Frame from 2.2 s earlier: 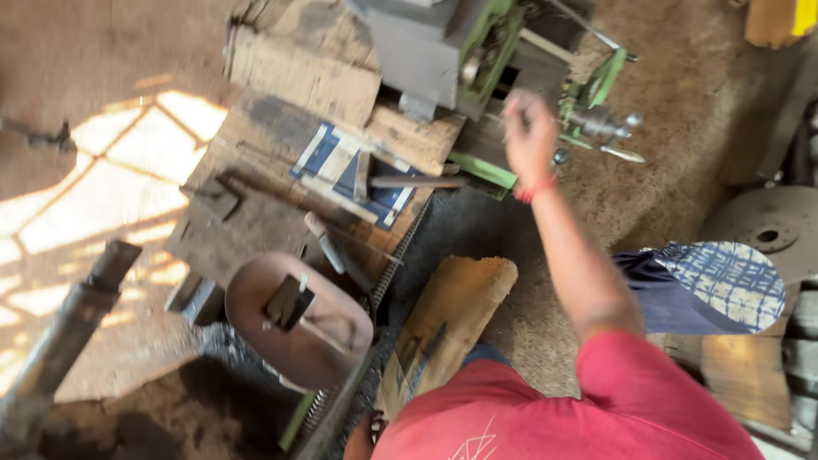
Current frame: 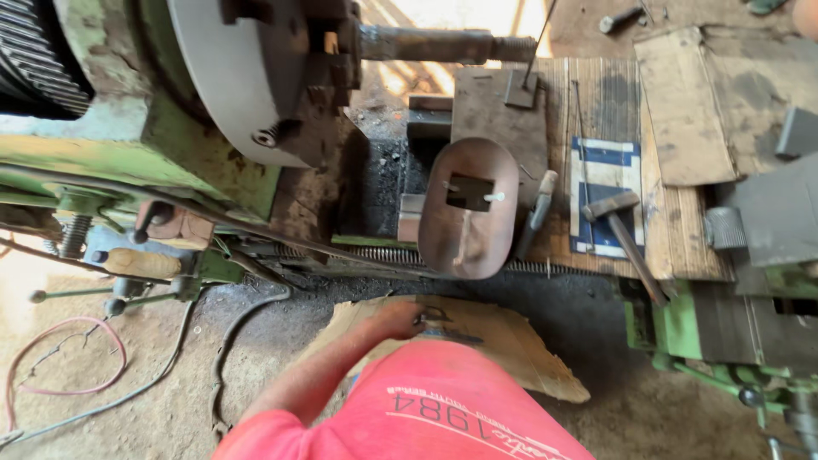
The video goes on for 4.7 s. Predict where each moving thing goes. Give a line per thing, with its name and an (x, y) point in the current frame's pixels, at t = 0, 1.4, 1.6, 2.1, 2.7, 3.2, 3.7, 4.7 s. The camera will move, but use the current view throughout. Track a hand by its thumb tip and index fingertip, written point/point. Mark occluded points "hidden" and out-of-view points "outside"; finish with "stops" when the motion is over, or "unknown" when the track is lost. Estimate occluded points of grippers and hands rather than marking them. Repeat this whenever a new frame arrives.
welding electrode rod: hidden (527, 297) (535, 292) (544, 271) (535, 255) (519, 271) (524, 262) (394, 265)
left hand: (428, 328)/(431, 316) (415, 249)/(428, 255) (402, 259)/(406, 236) (453, 306)/(436, 312) (440, 301)/(433, 316) (440, 318)/(433, 336) (447, 306)/(442, 327) (417, 276)/(424, 276)
right hand: (816, 400)/outside (555, 311)/(576, 319) (549, 301)/(577, 310) (523, 270)/(558, 272) (537, 255)/(567, 260) (527, 270)/(560, 267) (522, 256)/(549, 266) (498, 299)/(504, 288)

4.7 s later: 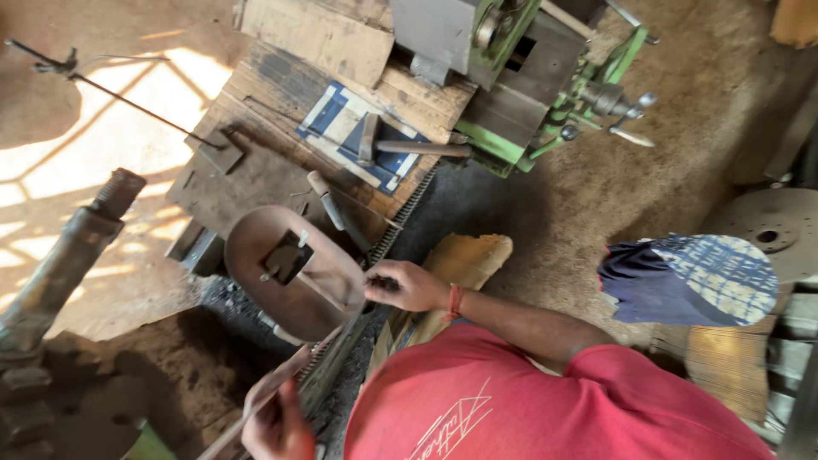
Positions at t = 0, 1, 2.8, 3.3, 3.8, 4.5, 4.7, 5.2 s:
welding electrode rod: (262, 402) hidden hidden hidden hidden (348, 193) stops
dirty cloth rag: hidden hidden outside outside outside outside (210, 453) (350, 321)
left hand: (290, 380)/(293, 373) (369, 433)/(377, 445) outside outside outside outside outside/(156, 446) (290, 365)/(273, 356)
right hand: (369, 296)/(366, 283) (367, 212)/(368, 209) unknown

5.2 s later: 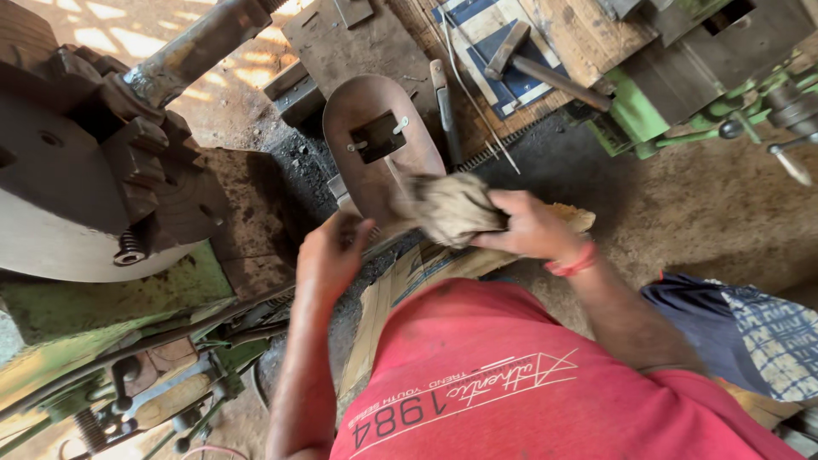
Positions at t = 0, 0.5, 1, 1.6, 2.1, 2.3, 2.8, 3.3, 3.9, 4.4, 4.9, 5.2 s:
dirty cloth rag: (450, 208) (505, 203) (521, 204) (626, 156) (568, 177) (536, 171) (524, 210) (530, 204) (516, 205) (517, 206) (530, 223) (530, 224)
welding electrode holder: (445, 105) (445, 105) (445, 105) (437, 102) (469, 102) (515, 104) (552, 120) (581, 118) (578, 129) (559, 124) (564, 144) (571, 155)
left hand: (377, 225)/(360, 211) (468, 209)/(473, 189) (511, 216)/(513, 185) (456, 109)/(435, 112) (474, 125)/(477, 132) (504, 142)/(510, 150) (536, 171)/(543, 180) (546, 218)/(518, 155) (492, 183)/(490, 152) (522, 213)/(512, 181) (523, 213)/(522, 204) (534, 216)/(514, 179)
right hand: (470, 246)/(473, 211) (524, 209)/(515, 197) (543, 204)/(523, 193) (667, 168)/(637, 149) (603, 175)/(587, 168) (561, 161)/(539, 165) (546, 177)/(538, 188) (544, 181)/(536, 159) (526, 202)/(524, 167) (539, 177)/(527, 163) (567, 202)/(531, 175) (551, 212)/(532, 181)

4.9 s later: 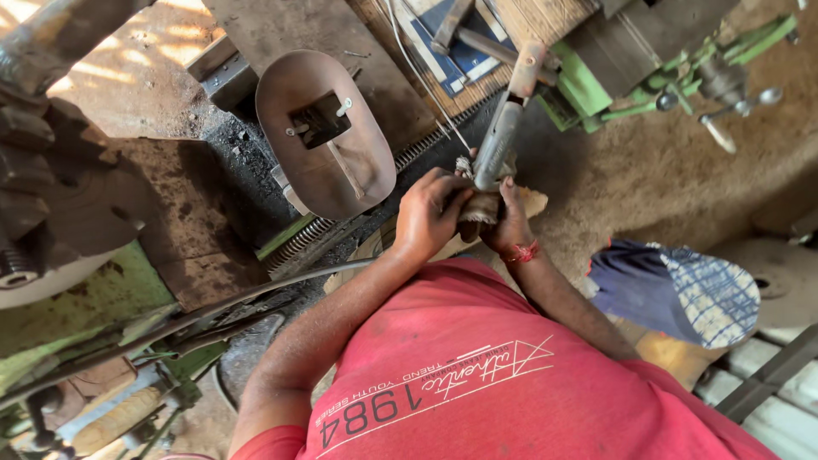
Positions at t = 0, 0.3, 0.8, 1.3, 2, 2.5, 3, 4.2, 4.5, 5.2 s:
welding electrode rod: (419, 79) (419, 79) (419, 79) (419, 79) (419, 79) (419, 79) (419, 79) (419, 79) (426, 60) (434, 70)
dirty cloth rag: (477, 204) (477, 206) (476, 200) (475, 204) (480, 207) (490, 208) (497, 205) (491, 244) (488, 228) (501, 193)
welding electrode holder: (506, 121) (514, 133) (509, 126) (534, 139) (527, 146) (531, 152) (538, 152) (537, 189) (533, 172) (554, 115)
left hand: (469, 195)/(468, 185) (479, 197)/(458, 161) (468, 200)/(468, 186) (469, 203)/(459, 173) (484, 220)/(474, 179) (488, 221)/(490, 184) (487, 227)/(490, 207) (447, 132)/(460, 119) (451, 131)/(453, 130) (453, 112)/(514, 52)
right hand: (511, 181)/(477, 155) (497, 192)/(479, 161) (490, 183)/(477, 159) (485, 194)/(481, 166) (491, 191)/(478, 167) (551, 195)/(494, 174) (524, 201)/(499, 180) (539, 221)/(498, 233) (532, 204)/(490, 214) (553, 183)/(504, 136)

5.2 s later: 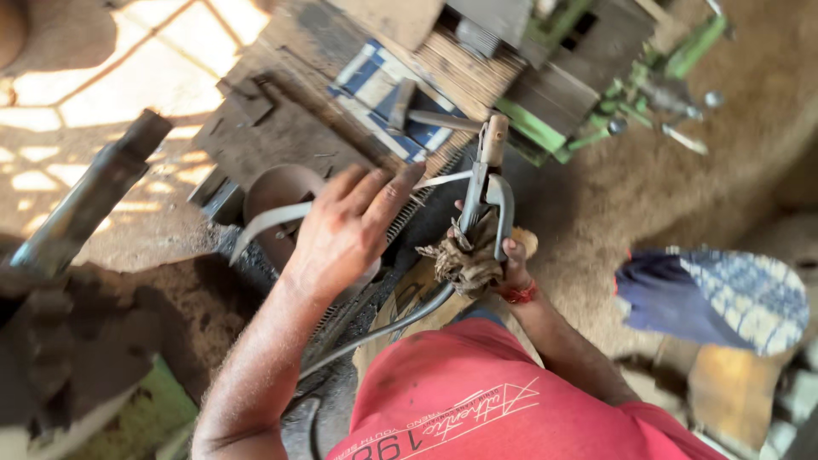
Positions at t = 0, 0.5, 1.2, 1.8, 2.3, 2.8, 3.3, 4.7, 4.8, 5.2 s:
welding electrode rod: (335, 204) (204, 326) (158, 363) (124, 381) (139, 373) (127, 300) (66, 239) (254, 124) (249, 110) (237, 114)
dirty cloth rag: (467, 258) (413, 286) (398, 293) (408, 283) (410, 283) (411, 273) (437, 276) (423, 274) (422, 272) (418, 259)
welding electrode holder: (486, 185) (379, 200) (348, 209) (353, 204) (359, 207) (391, 194) (435, 185) (428, 193) (432, 191) (422, 188)
left hand: (383, 214)/(412, 161) (291, 251)/(286, 208) (262, 260)/(263, 237) (272, 234)/(268, 228) (277, 239)/(274, 231) (327, 199)/(319, 180) (289, 175)/(265, 161) (414, 290)/(365, 243) (420, 295)/(371, 243) (417, 280)/(389, 245)
right hand: (508, 241)/(459, 203) (451, 269)/(368, 231) (419, 282)/(353, 239) (422, 270)/(358, 229) (426, 267)/(365, 227) (424, 275)/(394, 217) (456, 273)/(416, 195) (437, 275)/(409, 202) (439, 277)/(411, 204) (432, 279)/(406, 193)

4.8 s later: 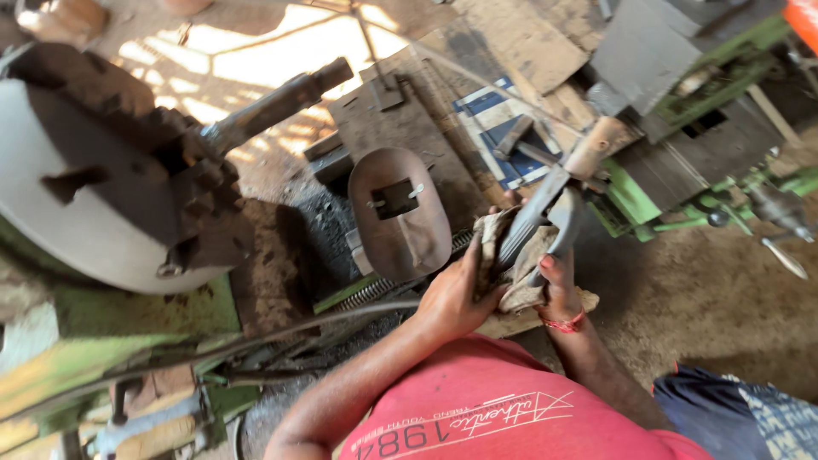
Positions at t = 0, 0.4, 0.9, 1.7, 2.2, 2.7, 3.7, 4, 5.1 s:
welding electrode rod: (460, 69) (450, 69) (453, 28) outside outside (447, 36) (444, 77) (456, 89) (436, 90)
dirty cloth rag: (514, 262) (511, 251) (521, 246) (603, 236) (548, 242) (511, 259) (514, 280) (526, 279) (515, 266)
welding electrode holder: (556, 192) (545, 188) (560, 161) (638, 175) (622, 175) (575, 182) (573, 208) (581, 215) (547, 206)
brown handheld welding shield: (399, 213) (399, 213) (399, 213) (399, 213) (399, 213) (399, 213) (399, 213) (398, 210) (221, 207)
lathe chuck with steel shaft: (115, 179) (115, 179) (115, 179) (94, 179) (80, 180) (44, 180) (14, 201) stops
left hand: (501, 284)/(475, 223) (498, 274)/(487, 232) (496, 258)/(493, 217) unknown
right hand: (540, 262)/(525, 202) (529, 265)/(520, 194) (544, 238)/(530, 169) (674, 235)/(639, 160) (559, 228)/(649, 156) (500, 249)/(602, 177) (502, 276)/(587, 208) (512, 282)/(588, 224) (490, 271)/(566, 208)

